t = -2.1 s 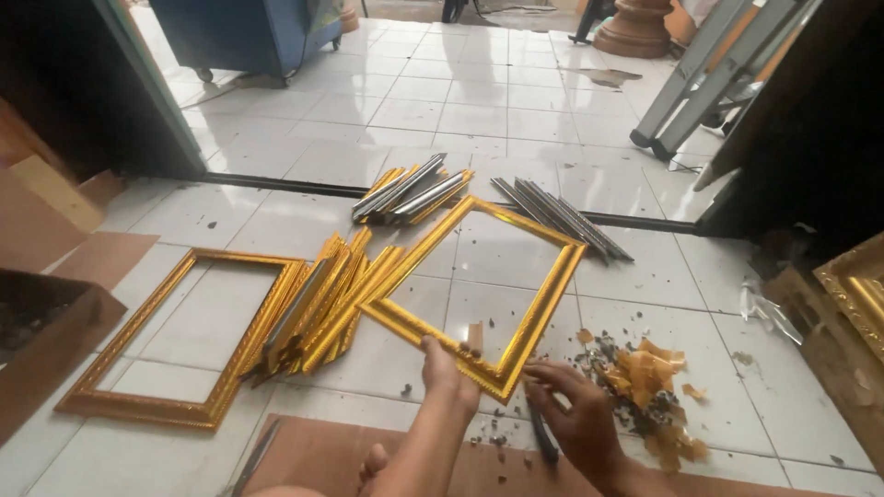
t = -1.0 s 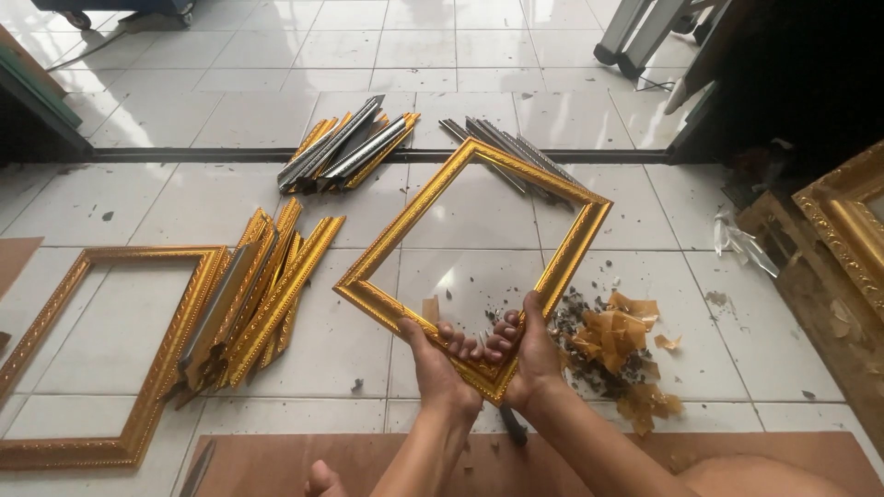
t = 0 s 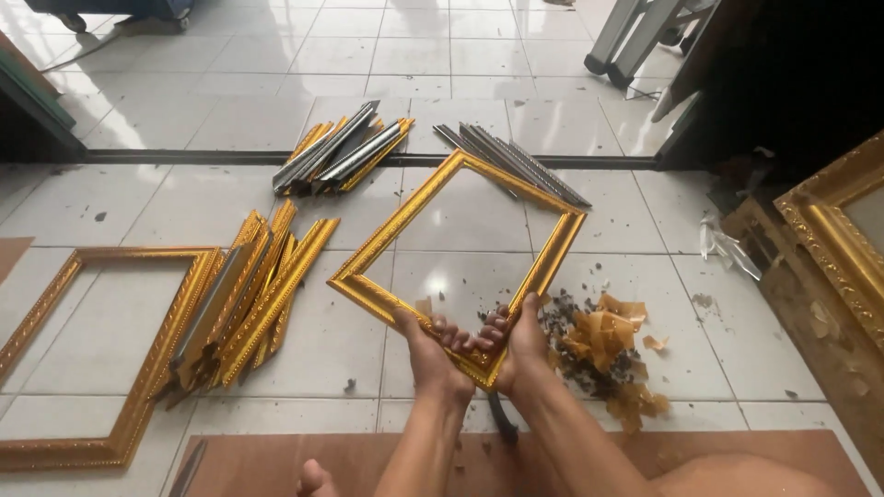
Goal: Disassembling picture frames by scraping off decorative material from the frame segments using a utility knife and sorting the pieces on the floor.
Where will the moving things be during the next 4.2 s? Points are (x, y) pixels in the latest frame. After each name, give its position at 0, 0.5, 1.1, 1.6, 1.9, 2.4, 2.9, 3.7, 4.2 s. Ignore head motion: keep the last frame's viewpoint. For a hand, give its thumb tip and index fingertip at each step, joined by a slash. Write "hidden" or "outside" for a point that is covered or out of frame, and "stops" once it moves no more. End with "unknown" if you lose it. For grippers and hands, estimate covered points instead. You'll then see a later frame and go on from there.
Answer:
small gold picture frame: (460, 262) (437, 266) (396, 275) (393, 272) (389, 272) (394, 268) (336, 297) (326, 289) (324, 285)
short wooden stick: (424, 311) (424, 311) hidden hidden hidden hidden (377, 340) (351, 330) (356, 323)
left hand: (388, 313)/(439, 326) (369, 322)/(418, 328) (327, 314)/(375, 320) (329, 311)/(375, 316) (322, 312)/(371, 315) (337, 311)/(383, 307) (273, 314)/(343, 314) (287, 286)/(336, 301) (280, 289)/(335, 296)
right hand: (537, 294)/(502, 313) (504, 300)/(475, 320) (435, 366)/(441, 366) (434, 381)/(442, 401) (408, 396)/(412, 382) (452, 356)/(467, 330) (383, 357)/(383, 355) (296, 461)/(312, 463) (482, 383)/(483, 340)

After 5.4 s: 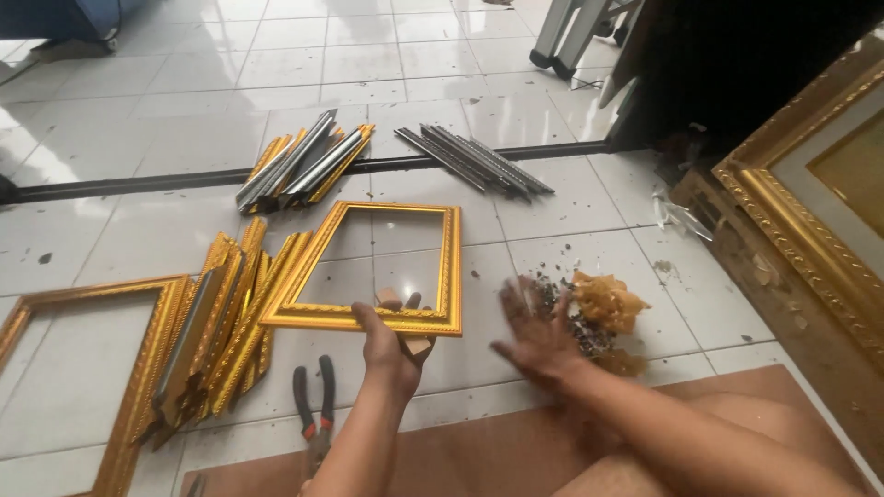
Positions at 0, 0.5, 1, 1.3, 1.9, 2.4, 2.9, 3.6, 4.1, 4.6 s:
small gold picture frame: (373, 265) (403, 257) (432, 255) stops
short wooden stick: (403, 323) (425, 319) (443, 316) (442, 314) (436, 309) stops
left hand: (351, 308)/(398, 297) (377, 299)/(419, 305) (399, 291)/(437, 305) (395, 289)/(435, 303) (389, 286)/(428, 299) stops
right hand: (487, 342)/(500, 292) (550, 327)/(542, 278) (565, 335)/(541, 301) (601, 253)/(594, 237) (599, 259)/(584, 238) (571, 291)/(577, 275) (577, 280)/(576, 279) (566, 302)/(573, 281) (564, 258)/(562, 238) (567, 289)/(555, 277)

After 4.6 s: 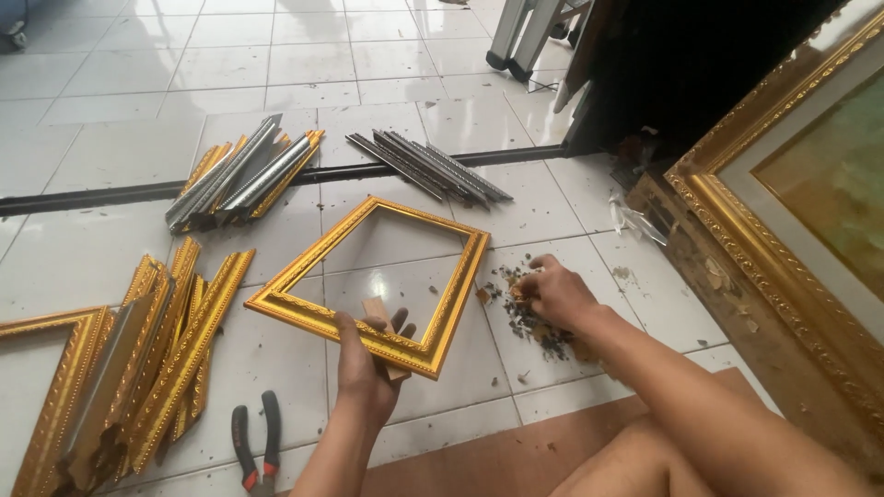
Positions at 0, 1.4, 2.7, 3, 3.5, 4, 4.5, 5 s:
small gold picture frame: (380, 280) (377, 275) (415, 276) (410, 273) (396, 274) (377, 273) (414, 280) (410, 285)
short wooden stick: (387, 338) (368, 323) (403, 322) (398, 319) (389, 319) (374, 325) (421, 341) (409, 338)
left hand: (333, 313)/(375, 328) (316, 301)/(357, 313) (352, 301)/(396, 324) (347, 296)/(388, 315) (337, 299)/(380, 320) (320, 302)/(364, 319) (366, 322)/(412, 334) (356, 319)/(403, 331)
right hand: (530, 304)/(518, 291) (478, 454)/(440, 396) (509, 302)/(496, 302) (553, 302)/(517, 292) (535, 299)/(552, 252) (523, 273)/(555, 239) (547, 310)/(552, 262) (584, 274)/(555, 246)

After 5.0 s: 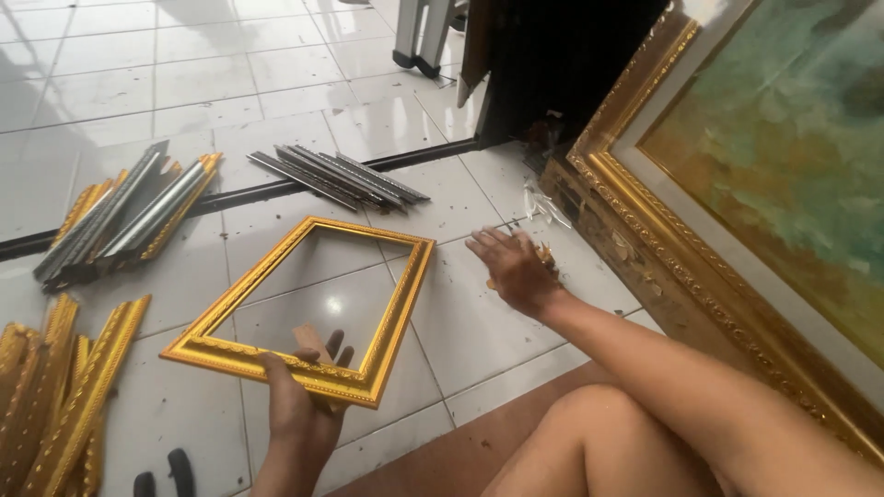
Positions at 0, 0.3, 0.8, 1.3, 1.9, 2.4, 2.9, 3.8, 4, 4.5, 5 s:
small gold picture frame: (315, 306) (260, 337) (308, 334) (328, 304) (309, 315) (308, 312) (309, 316) (306, 319) (311, 321) stops
short wooden stick: (318, 363) (251, 418) (284, 412) (307, 407) (327, 424) (337, 415) (339, 421) (326, 422) stops
left hand: (258, 353)/(311, 356) (191, 375)/(261, 377) (286, 392)/(338, 421) (353, 446)/(344, 404) (340, 429)/(324, 402) (361, 427)/(336, 426) (370, 401)/(314, 410) (304, 420)/(282, 410) (292, 418)/(270, 415) (294, 427)/(275, 419) (303, 369)/(298, 369)
right hand: (501, 264)/(467, 242) (424, 290)/(434, 338) (388, 322)/(372, 332) (402, 306)/(385, 315) (367, 325)/(359, 336) (373, 315)/(361, 327) (374, 320)/(362, 331) (361, 334)/(363, 334) (358, 339)/(370, 340) (353, 344)/(371, 343) (313, 361)/(340, 365)

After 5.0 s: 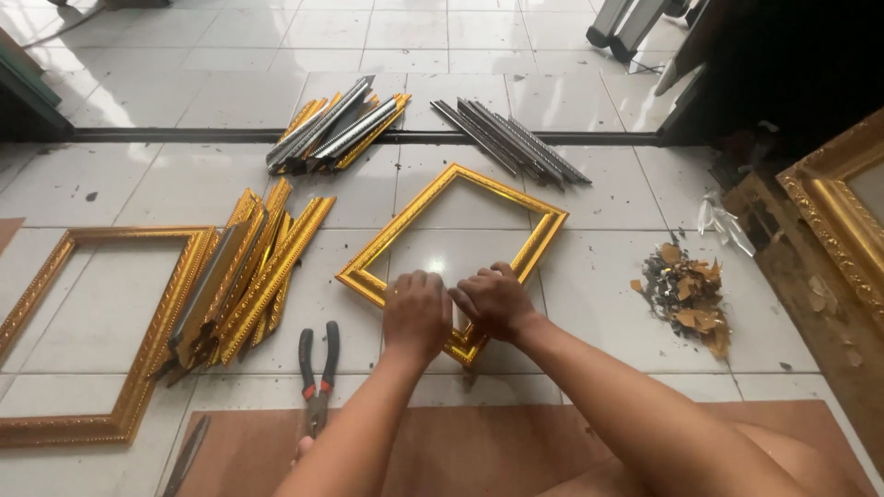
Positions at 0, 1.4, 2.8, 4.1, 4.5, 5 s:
small gold picture frame: (454, 260) (464, 246) (422, 241) (445, 241) (451, 249) (451, 249)
left hand: (442, 292)/(435, 291) (388, 303)/(393, 303) (316, 293)/(224, 246) (394, 287)/(381, 276) (401, 304)/(388, 291) (455, 281)/(438, 309)
right hand: (449, 289)/(466, 303) (560, 229)/(583, 211) (522, 273)/(507, 277) (475, 309)/(470, 310) (478, 321)/(476, 326) (451, 276)/(473, 297)

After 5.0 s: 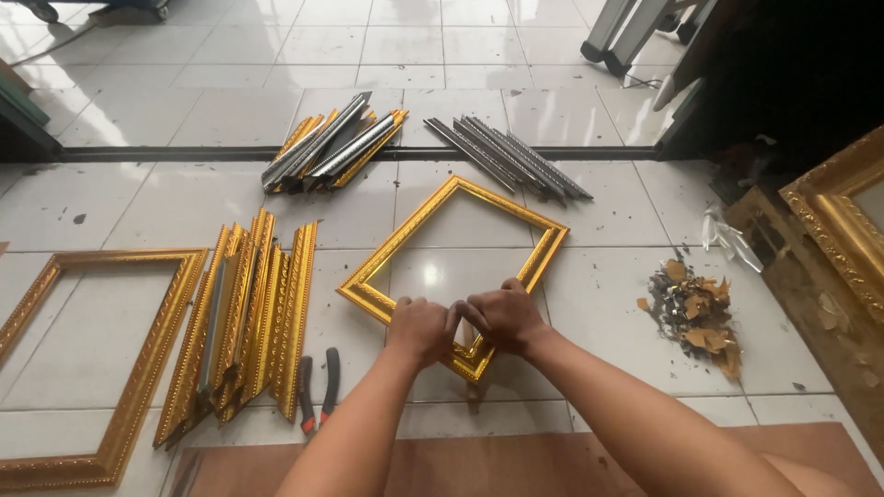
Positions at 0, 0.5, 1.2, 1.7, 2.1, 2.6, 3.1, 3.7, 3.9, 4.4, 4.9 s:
small gold picture frame: (454, 272) (455, 268) (473, 278) (456, 284) (458, 280) (439, 274) (444, 277) stops
left hand: (460, 306)/(442, 334) (459, 309)/(438, 349) (408, 300)/(404, 313) (423, 317)/(433, 316) (410, 342)/(426, 334) (417, 315)/(394, 299) (413, 325)/(380, 311) (441, 297)/(432, 302) (453, 314)/(438, 339) (452, 319)/(436, 348) (446, 345)/(416, 358)
right hand: (456, 301)/(478, 321) (470, 309)/(484, 329) (518, 300)/(526, 301) (481, 319)/(481, 326) (576, 308)/(572, 315) (498, 340)/(485, 352) (482, 356)/(480, 364) (459, 320)/(480, 342) (462, 321)/(488, 343) (475, 334)/(493, 346) (512, 315)/(532, 311)

